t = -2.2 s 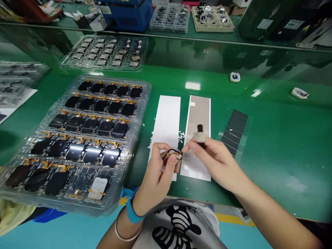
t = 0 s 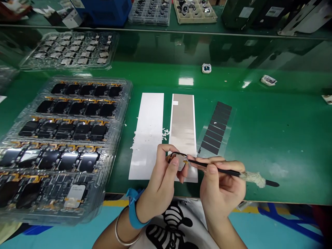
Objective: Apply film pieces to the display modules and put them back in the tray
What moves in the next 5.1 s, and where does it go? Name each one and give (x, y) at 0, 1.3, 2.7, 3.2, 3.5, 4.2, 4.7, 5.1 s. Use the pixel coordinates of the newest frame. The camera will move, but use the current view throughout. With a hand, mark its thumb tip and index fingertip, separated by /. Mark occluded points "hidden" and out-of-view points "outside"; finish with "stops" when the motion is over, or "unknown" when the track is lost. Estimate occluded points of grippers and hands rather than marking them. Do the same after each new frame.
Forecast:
black tweezers with taped grip: (233, 173) (242, 154) (242, 153) (275, 180) (254, 184) (237, 178) (236, 175) (236, 176)
display module with orange flex cable: (178, 160) (199, 168) (195, 170) (186, 162) (173, 160) (176, 154) stops
left hand: (175, 155)/(181, 157) (201, 171)/(205, 167) (194, 169)/(201, 169) (192, 164)/(198, 157) (180, 159)/(190, 151) (177, 159)/(184, 136) (177, 158)/(183, 134) (176, 158)/(183, 133)
right hand: (211, 163)/(217, 167) (217, 149)/(221, 151) (218, 147)/(222, 150) (237, 163)/(248, 168) (209, 169)/(222, 174) (200, 163)/(209, 166) (200, 161)/(209, 164) (200, 162)/(212, 164)

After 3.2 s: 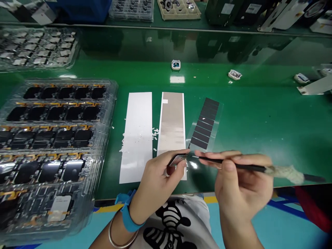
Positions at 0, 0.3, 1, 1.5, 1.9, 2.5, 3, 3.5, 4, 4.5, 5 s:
black tweezers with taped grip: (254, 168) (233, 175) (220, 170) (219, 167) (219, 168) (218, 173) (218, 171) (204, 165) (193, 161) (159, 181) (159, 168)
display module with orange flex cable: (177, 160) (164, 159) (165, 153) (166, 152) (167, 150) (166, 152) (162, 158) (28, 209) (33, 209) stops
display module with orange flex cable: (1, 214) (1, 214) (1, 214) (1, 214) (1, 214) (1, 214) (1, 214) (1, 214) (5, 211) (139, 157) (142, 154)
left hand: (182, 161)/(188, 154) (170, 158)/(179, 148) (166, 157)/(172, 134) (166, 156)/(171, 132) (165, 157)/(171, 131) (167, 157)/(172, 132) (163, 163)/(171, 136) (18, 210)/(28, 198) outside (145, 151)/(148, 153) (148, 151)/(152, 151)
right hand: (222, 156)/(231, 159) (195, 164)/(205, 168) (187, 160)/(195, 161) (187, 158)/(195, 160) (188, 159)/(197, 159) (184, 161)/(192, 163) (190, 160)/(198, 162) unknown

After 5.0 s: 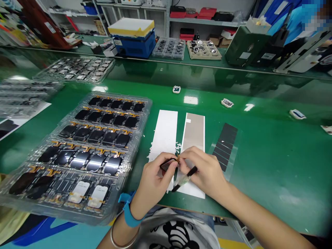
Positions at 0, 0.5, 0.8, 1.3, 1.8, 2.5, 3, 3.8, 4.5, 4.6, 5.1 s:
black tweezers with taped grip: (185, 179) (191, 147) (194, 145) (190, 159) (238, 171) (233, 174) (241, 184) (237, 181) (250, 185) (265, 187) (247, 172)
display module with orange flex cable: (169, 164) (166, 161) (167, 162) (167, 162) (195, 194) (190, 180) (187, 170) (188, 170) (183, 170) (186, 171) (207, 181)
left hand: (175, 162)/(178, 163) (169, 160)/(166, 162) (171, 161)/(168, 162) (171, 160)/(168, 162) (195, 195)/(201, 195) (193, 200)/(205, 199) (184, 162)/(186, 164) (185, 164)/(188, 165) (190, 165)/(182, 165) (193, 168)/(187, 168) (210, 183)/(211, 184)
right hand: (186, 159)/(181, 162) (171, 156)/(173, 164) (172, 158)/(174, 165) (172, 158)/(173, 162) (217, 166)/(218, 169) (214, 169)/(216, 173) (219, 174)/(225, 179) (217, 172)/(223, 176) (230, 174)/(238, 177) (234, 172)/(247, 177) (222, 166)/(226, 167)

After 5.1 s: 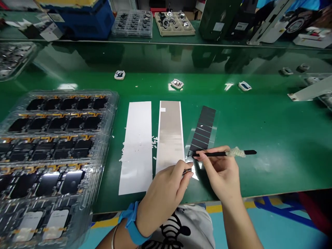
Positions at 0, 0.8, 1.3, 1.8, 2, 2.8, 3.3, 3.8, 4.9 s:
black tweezers with taped grip: (224, 154) (224, 154) (233, 155) (229, 177) (222, 173) (217, 172) (216, 175) (215, 175) (208, 177)
display module with orange flex cable: (187, 171) (182, 172) (182, 176) (166, 167) (164, 167) (164, 162) (165, 161) (164, 162) (150, 186)
left hand: (189, 173)/(191, 173) (187, 170)/(186, 176) (189, 173)/(195, 171) (172, 165)/(179, 146) (170, 166)/(173, 140) (165, 164)/(170, 139) (164, 165)/(171, 139) (165, 164)/(171, 139) (149, 188)/(156, 157)
right hand: (200, 152)/(205, 152) (201, 152)/(208, 152) (210, 151)/(219, 152) (193, 171)/(206, 175) (187, 166)/(197, 169) (184, 166)/(192, 167) (183, 168)/(191, 168) (181, 168)/(188, 169) (187, 170)/(204, 172)

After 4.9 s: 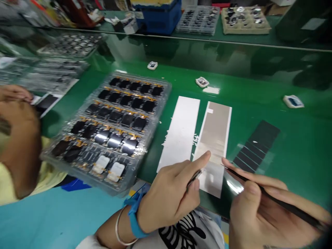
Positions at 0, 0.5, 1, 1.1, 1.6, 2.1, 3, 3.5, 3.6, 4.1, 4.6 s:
black tweezers with taped grip: (278, 201) (268, 193) (259, 186) (267, 190) (211, 188) (220, 151) (221, 158) (259, 174) (256, 176) (252, 176) (277, 189)
display module with orange flex cable: (194, 178) (81, 158) (88, 156) stops
display module with orange flex cable: (73, 153) (73, 153) (83, 150) (139, 159) (193, 158) (194, 157) (191, 157) (197, 159) (198, 159) (197, 157) (195, 156)
left hand: (194, 180)/(208, 155) (84, 147)/(85, 142) (90, 149)/(90, 153) (134, 160)/(139, 163) (203, 158)/(203, 161) (200, 158)/(200, 160) (196, 156)/(194, 156) (202, 160)/(202, 161) (202, 161)/(203, 161) (202, 160)/(202, 159) (201, 157)/(199, 158)

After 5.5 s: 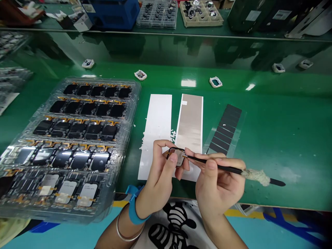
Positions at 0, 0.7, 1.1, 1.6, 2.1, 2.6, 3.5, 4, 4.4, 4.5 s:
black tweezers with taped grip: (236, 171) (234, 168) (232, 167) (264, 162) (254, 154) (252, 153) (272, 190) (261, 183) (259, 187) (259, 188)
display module with orange flex cable: (176, 156) (176, 157) (175, 157) (194, 163) (204, 168) (204, 168) (189, 157) (189, 155) stops
left hand: (174, 151)/(176, 151) (175, 152)/(177, 153) (174, 150)/(175, 153) (197, 162)/(199, 164) (208, 170)/(210, 168) (207, 172)/(209, 173) (193, 163)/(200, 138) (192, 161)/(198, 136) stops
right hand: (210, 159)/(216, 164) (208, 158)/(212, 161) (206, 158)/(211, 161) (231, 155)/(240, 157) (223, 147)/(230, 150) (224, 146)/(232, 149) (215, 169)/(235, 174) (211, 165)/(229, 170) (209, 167)/(227, 172) (208, 167)/(226, 172)

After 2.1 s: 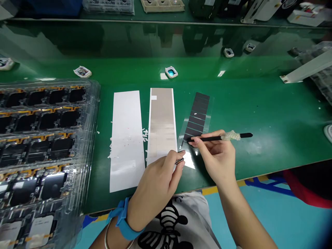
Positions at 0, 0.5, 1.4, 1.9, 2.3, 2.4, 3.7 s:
black tweezers with taped grip: (220, 138) (219, 137) (225, 174) (217, 170) (215, 174) (215, 175) hidden
display module with orange flex cable: (179, 161) (179, 161) (158, 156) (157, 153) (158, 153) (158, 153) outside
left hand: (182, 163)/(185, 160) (182, 164)/(185, 165) (163, 161)/(166, 133) (160, 159)/(164, 132) (159, 157)/(165, 132) (159, 158)/(165, 132) outside
right hand: (194, 137)/(201, 137) (194, 136)/(203, 136) (180, 163)/(194, 167) (178, 160)/(189, 163) (175, 162)/(187, 166) (175, 162)/(186, 166) unknown

